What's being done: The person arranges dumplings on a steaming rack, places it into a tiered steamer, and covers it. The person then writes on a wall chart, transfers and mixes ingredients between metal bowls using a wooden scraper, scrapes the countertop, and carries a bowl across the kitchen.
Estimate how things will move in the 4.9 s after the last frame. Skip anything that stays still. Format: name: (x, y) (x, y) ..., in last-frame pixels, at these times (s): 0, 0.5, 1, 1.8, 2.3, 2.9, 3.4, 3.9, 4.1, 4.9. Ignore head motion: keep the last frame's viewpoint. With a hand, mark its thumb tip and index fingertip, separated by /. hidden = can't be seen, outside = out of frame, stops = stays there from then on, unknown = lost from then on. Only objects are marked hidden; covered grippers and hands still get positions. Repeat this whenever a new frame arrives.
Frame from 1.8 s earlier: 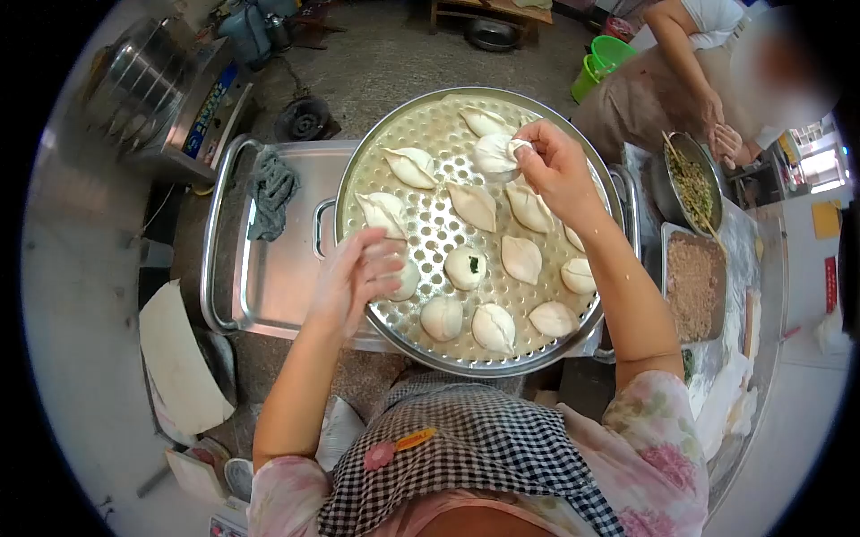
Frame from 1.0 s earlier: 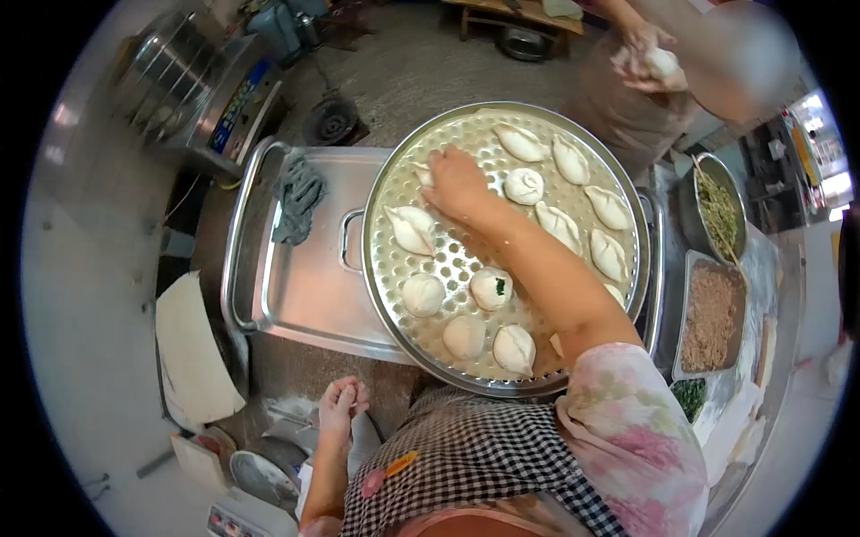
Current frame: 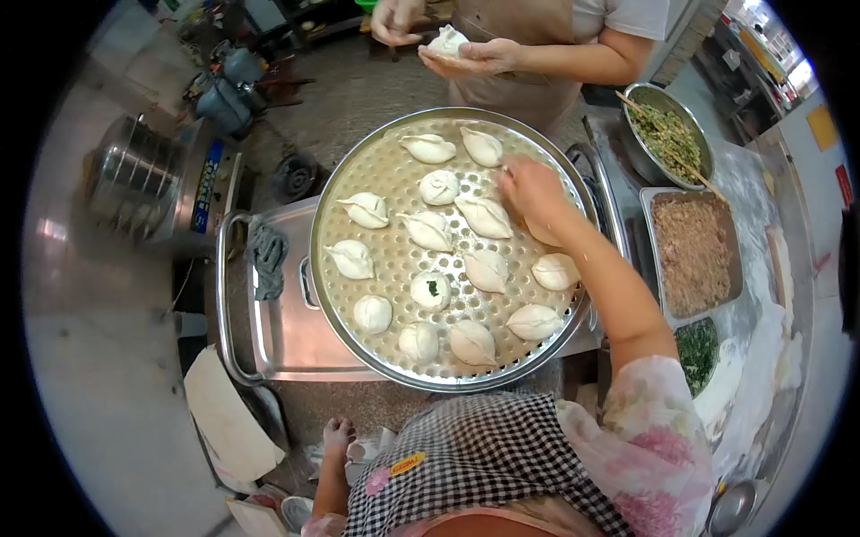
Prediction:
round perforated steaming rack: (454, 247) (454, 247) (454, 247) (454, 247) (454, 247) (454, 247) (454, 247) (454, 247) (454, 247) (440, 272)
stainless steel cart: (304, 295) (304, 295) (304, 295) (304, 295) (304, 295) (304, 295) (304, 295) (281, 298) (260, 300) (317, 337)
left hand: (349, 420)/(349, 422) (369, 454)/(370, 454) (372, 446)/(373, 443) (358, 453)/(358, 451) (289, 484)/(291, 483) (265, 453)/(264, 449) (218, 392)/(220, 392) (179, 303)/(181, 305) (173, 273)/(173, 276) (208, 219)/(202, 221)
right hand: (498, 176)/(505, 165) (482, 145)/(486, 138) (463, 130)/(478, 128) (432, 178)/(438, 164) (343, 275)/(352, 249) (341, 256)/(348, 251) (241, 247)/(264, 232) (221, 261)/(229, 247) (207, 296)/(216, 284) (335, 395)/(336, 393)

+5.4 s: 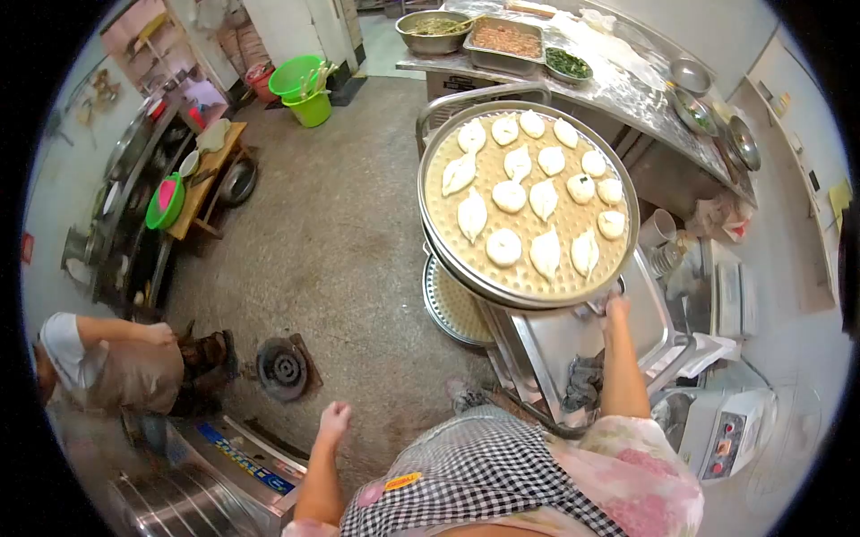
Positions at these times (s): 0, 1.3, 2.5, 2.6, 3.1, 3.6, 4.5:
round perforated steaming rack: (527, 203) (517, 266) (514, 274) (503, 266) (494, 258) (495, 263) (516, 272)
left hand: (349, 407)/(349, 408) (353, 238)/(386, 233) (364, 307)/(368, 301) (339, 339)/(341, 322) unknown
right hand: (610, 288)/(608, 291) (642, 275)/(639, 268) (626, 256)/(622, 251) (625, 249)/(621, 248) (611, 241)/(608, 238) (612, 244)/(609, 244) (645, 262)/(643, 259)

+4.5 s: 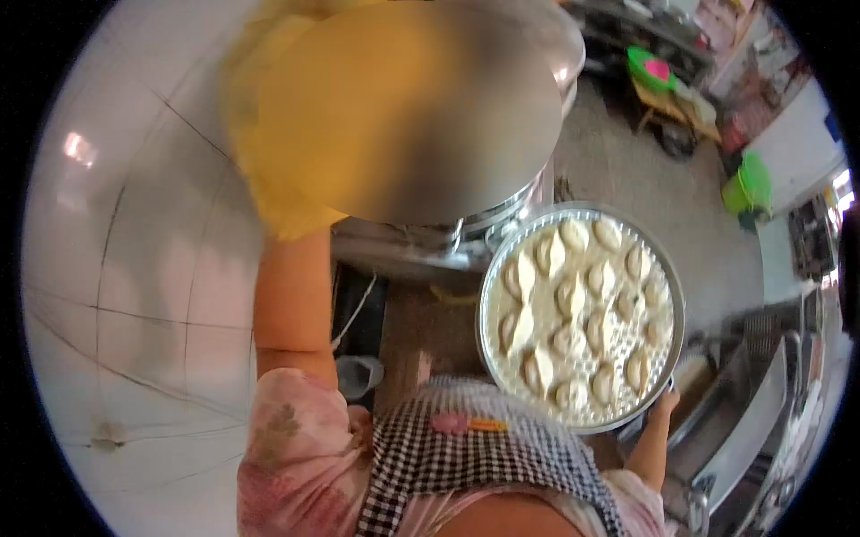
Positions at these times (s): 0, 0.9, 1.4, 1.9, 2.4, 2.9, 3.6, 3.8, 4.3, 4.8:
round perforated steaming rack: (580, 317) (570, 331) (573, 325) (573, 324) (573, 319) (516, 288) (541, 306) (541, 306) (541, 306) hidden
yellow cloth: (289, 134) (432, 253) (414, 305) (400, 330) (404, 384) (440, 417) hidden hidden hidden hidden
stack of steel steamer tiers with lid: (464, 148) (464, 148) (464, 148) (363, 163) (344, 189) (361, 234) (445, 243) (431, 246) (413, 244) (413, 221)
left hand: (324, 62)/(340, 61) (453, 240)/(449, 236) (437, 278)/(424, 273) (421, 297)/(408, 294) (397, 400)/(387, 394) (431, 430)/(421, 423) unknown
right hand: (662, 382)/(663, 380) (658, 387)/(657, 385) (658, 383)/(659, 380) (658, 382)/(660, 380) (662, 382)/(660, 380) (537, 379)/(535, 375) (511, 392)/(502, 400) (503, 389)/(502, 401) (504, 385)/(499, 400) (591, 390)/(586, 393)

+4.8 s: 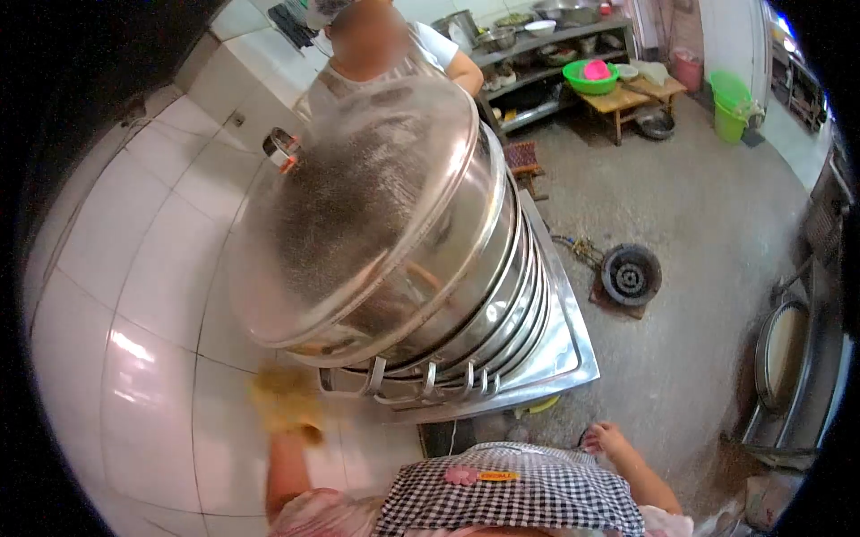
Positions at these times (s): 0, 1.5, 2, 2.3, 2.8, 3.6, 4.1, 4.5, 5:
right hand: (590, 426)/(587, 430) (646, 436)/(645, 437) (595, 480)/(600, 472) (595, 481)/(595, 474) (551, 488)/(553, 487) (613, 492)/(613, 485) (677, 508)/(676, 506) outside outside

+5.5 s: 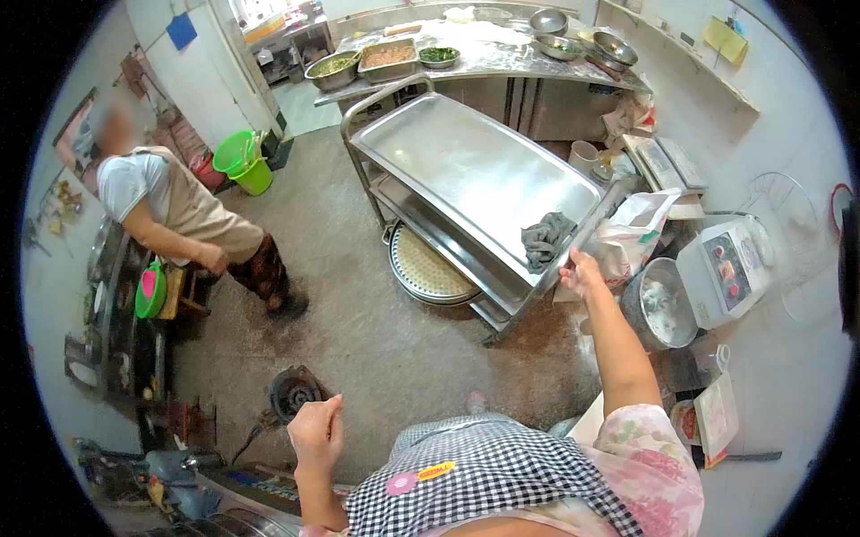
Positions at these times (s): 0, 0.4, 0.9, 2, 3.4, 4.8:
stainless steel cart: (473, 172) (471, 185) (416, 205) (368, 172) stops
dark pen on a string: hidden hidden (715, 52) (715, 52) (715, 52) (726, 29)
left hand: (336, 412)/(337, 401) (384, 368)/(388, 358) (374, 318)/(377, 306) (527, 168)/(531, 162) (576, 59)/(578, 58) (584, 65)/(584, 64)
right hand: (571, 250)/(565, 256) (549, 276)/(544, 288) (374, 354)/(372, 360) (612, 238)/(605, 243) (658, 81)/(655, 85) (723, 24)/(725, 26)

